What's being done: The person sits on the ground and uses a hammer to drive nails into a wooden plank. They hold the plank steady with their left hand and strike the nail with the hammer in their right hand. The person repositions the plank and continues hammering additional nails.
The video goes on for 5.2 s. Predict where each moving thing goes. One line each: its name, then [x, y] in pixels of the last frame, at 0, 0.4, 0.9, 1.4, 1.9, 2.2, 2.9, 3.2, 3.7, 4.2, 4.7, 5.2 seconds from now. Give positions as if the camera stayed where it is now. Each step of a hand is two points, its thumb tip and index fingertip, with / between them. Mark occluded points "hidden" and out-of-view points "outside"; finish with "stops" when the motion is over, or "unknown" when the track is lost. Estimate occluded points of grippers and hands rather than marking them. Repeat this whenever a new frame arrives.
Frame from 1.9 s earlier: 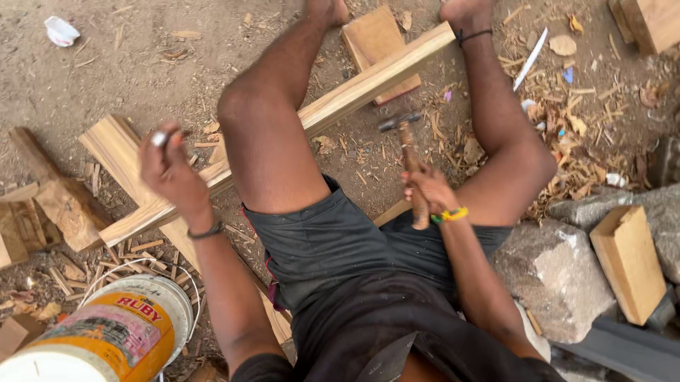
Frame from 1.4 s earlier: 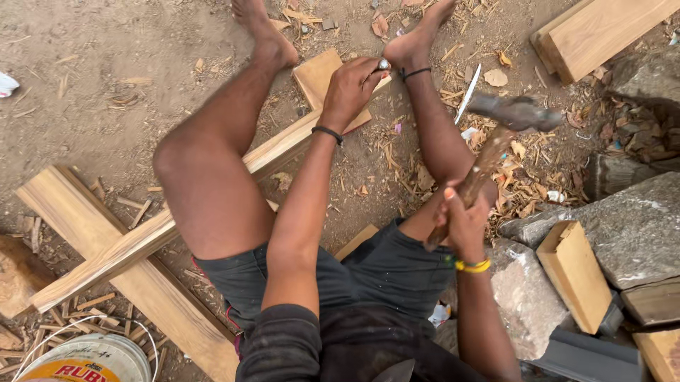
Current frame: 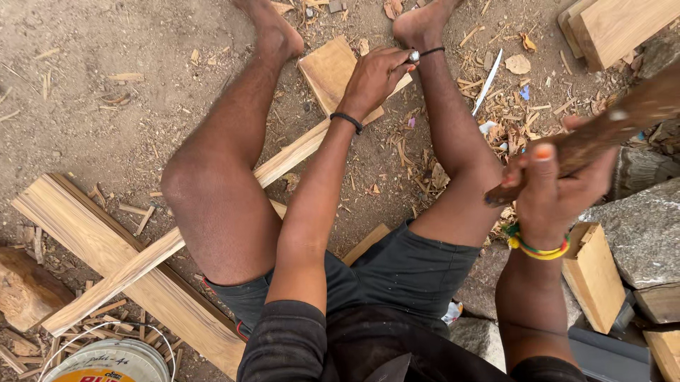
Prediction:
wooden-handled hammer: [611, 127] [460, 90] [601, 128] [456, 94] [584, 125] [604, 179] [600, 150] [608, 181] [502, 116] [600, 155] [605, 169] [463, 81]
metal chisel: [410, 59] [407, 57] [406, 59] [406, 58] [402, 64] [410, 63] [409, 68] [415, 64] [425, 70] [398, 50] [398, 50] [407, 48]
left hand: [411, 67]/[411, 61] [409, 68]/[413, 55] [409, 63]/[410, 56] [408, 65]/[410, 54] [406, 71]/[405, 63] [409, 70]/[413, 58] [410, 75]/[408, 70] [414, 72]/[412, 65] [418, 78]/[422, 69] [398, 58]/[390, 58] [399, 58]/[398, 49] [401, 67]/[400, 59]
right hand: [543, 140]/[564, 131] [467, 144]/[489, 137] [543, 147]/[555, 145] [471, 139]/[493, 134] [525, 153]/[537, 151] [593, 158]/[582, 161] [540, 163]/[548, 162] [662, 162]/[618, 173] [481, 171]/[495, 171] [548, 159]/[564, 158] [662, 144]/[619, 164] [460, 141]/[474, 129]

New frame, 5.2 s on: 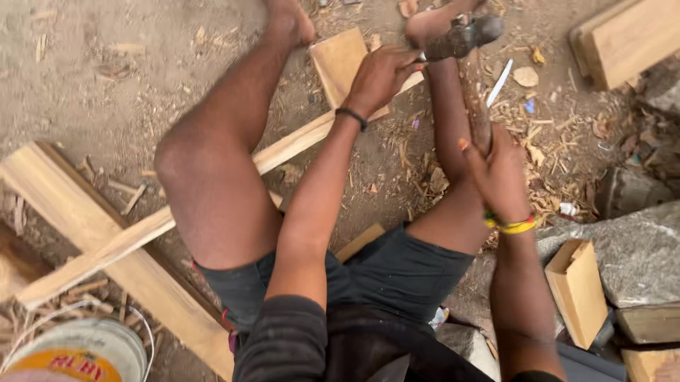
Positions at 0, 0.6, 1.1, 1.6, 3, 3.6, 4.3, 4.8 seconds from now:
wooden-handled hammer: [473, 95] [606, 171] [503, 115] [622, 198] [467, 90] [619, 205] [544, 120] [588, 147]
metal chisel: [419, 58] [411, 69] [413, 67] [419, 74] [413, 59] [417, 65] [416, 66] [415, 74]
left hand: [411, 76]/[411, 68] [411, 75]/[409, 71] [415, 77]/[418, 70] [417, 80]/[419, 73] [413, 66]/[416, 54] [417, 73]/[413, 67] [415, 74]/[417, 65] [416, 81]/[411, 78]
right hand: [465, 153]/[479, 143] [604, 158]/[603, 160] [473, 159]/[488, 152] [653, 188]/[625, 185] [463, 142]/[484, 138] [677, 193]/[637, 192] [495, 169]/[506, 166] [527, 163]/[540, 158]

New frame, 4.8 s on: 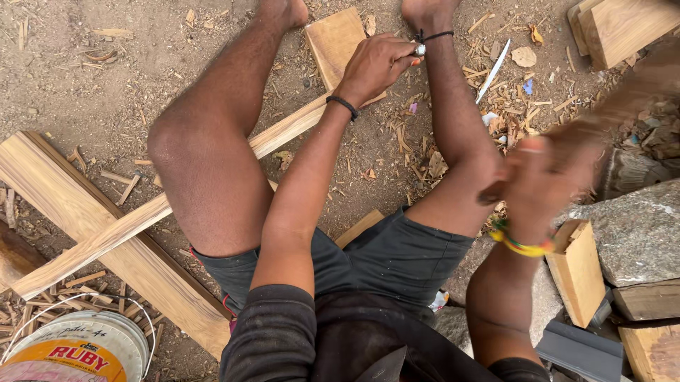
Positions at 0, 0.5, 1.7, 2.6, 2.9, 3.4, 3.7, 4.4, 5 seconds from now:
wooden-handled hammer: [595, 125] [560, 121] [447, 65] [568, 110] [483, 94] [622, 191] [588, 117] [622, 155] [450, 78]
metal chisel: [415, 52] [390, 45] [403, 38] [404, 47] [405, 48] [410, 45] [415, 41] [398, 30] [397, 36]
left hand: [416, 59]/[411, 56] [397, 54]/[398, 47] [402, 43]/[396, 43] [404, 55]/[400, 50] [407, 58]/[405, 51] [410, 54]/[406, 52] [409, 50]/[407, 46] [401, 40]/[398, 37] [399, 44]/[399, 34]
right hand: [531, 143]/[545, 138] [498, 160]/[509, 154] [447, 119]/[464, 102] [519, 135]/[525, 132] [464, 141]/[478, 140] [661, 180]/[635, 168] [532, 124]/[560, 112] [589, 151]/[589, 144] [448, 128]/[468, 115]

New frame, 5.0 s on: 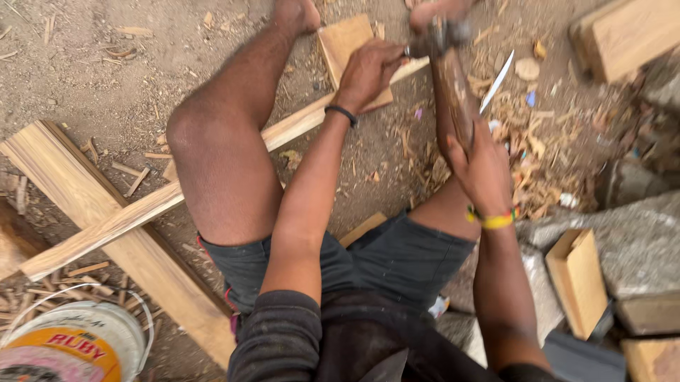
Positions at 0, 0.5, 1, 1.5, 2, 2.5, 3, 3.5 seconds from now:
wooden-handled hammer: [454, 93] [607, 179] [453, 92] [622, 168] [457, 102] [581, 150] [587, 152] [606, 172]
metal chisel: [405, 53] [413, 56] [411, 54] [412, 63] [412, 68] [388, 51] [399, 59] [402, 59]
left hand: [406, 60]/[406, 51] [412, 62]/[411, 58] [412, 62]/[414, 53] [409, 69]/[412, 65] [414, 74]/[417, 66] [393, 63]/[397, 61] [404, 67]/[404, 58] [403, 69]/[401, 59]
right hand: [451, 141]/[470, 128] [581, 167]/[588, 161] [453, 142]/[475, 129] [582, 161]/[585, 160] [463, 150]/[478, 137] [497, 180]/[511, 176] [532, 163]/[551, 148] outside/[642, 164]

